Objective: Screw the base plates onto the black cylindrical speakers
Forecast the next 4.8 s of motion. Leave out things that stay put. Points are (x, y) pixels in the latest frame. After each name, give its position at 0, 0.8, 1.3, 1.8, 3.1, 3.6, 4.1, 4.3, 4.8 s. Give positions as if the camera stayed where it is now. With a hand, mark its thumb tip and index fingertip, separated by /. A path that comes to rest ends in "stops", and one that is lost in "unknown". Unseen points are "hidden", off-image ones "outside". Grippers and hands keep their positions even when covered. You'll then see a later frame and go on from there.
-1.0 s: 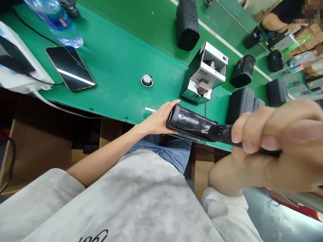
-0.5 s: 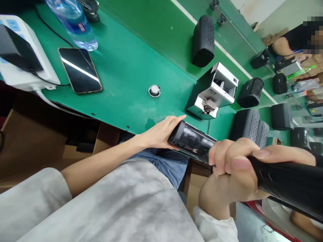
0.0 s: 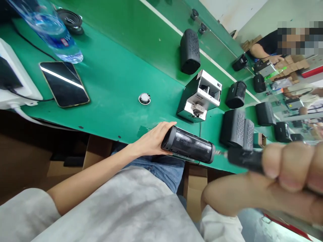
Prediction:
black electric screwdriver: (278, 167) (283, 105) (279, 143) (275, 186) (289, 190) (296, 88) (309, 168) outside outside
right hand: outside/(321, 169) (285, 91)/(301, 90) unknown

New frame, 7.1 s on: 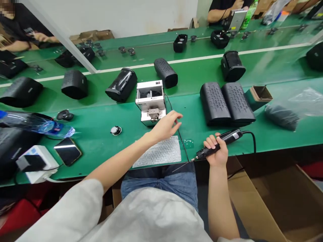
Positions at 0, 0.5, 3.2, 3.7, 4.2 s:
black electric screwdriver: (218, 145) (219, 148) hidden hidden (65, 122)
black cylindrical speaker: (215, 104) (215, 104) (155, 154) stops
left hand: (177, 124)/(179, 119) (185, 102)/(182, 101) (147, 171)/(136, 138) stops

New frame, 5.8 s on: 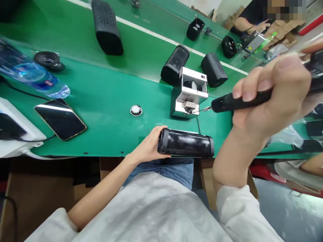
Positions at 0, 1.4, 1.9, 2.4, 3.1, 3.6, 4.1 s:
black electric screwdriver: (267, 93) (254, 110) (235, 104) (235, 104) (261, 74) (258, 69) (272, 117)
right hand: (243, 57)/(250, 58) (255, 84)/(276, 76) (202, 104)/(216, 101) (210, 106)/(227, 94) (241, 64)/(255, 61) (233, 60)/(248, 60) (288, 91)/(293, 102)

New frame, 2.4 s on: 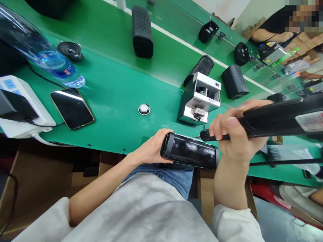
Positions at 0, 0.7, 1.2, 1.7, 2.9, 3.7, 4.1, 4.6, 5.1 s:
black electric screwdriver: (262, 122) (296, 92) (289, 85) (303, 142) (317, 136) (299, 88) (291, 82) (303, 114) (316, 149)
right hand: (230, 119)/(253, 109) (272, 77)/(292, 77) (260, 71)/(278, 74) outside (297, 109)/(322, 109) (279, 73)/(298, 73) (266, 73)/(288, 70) unknown

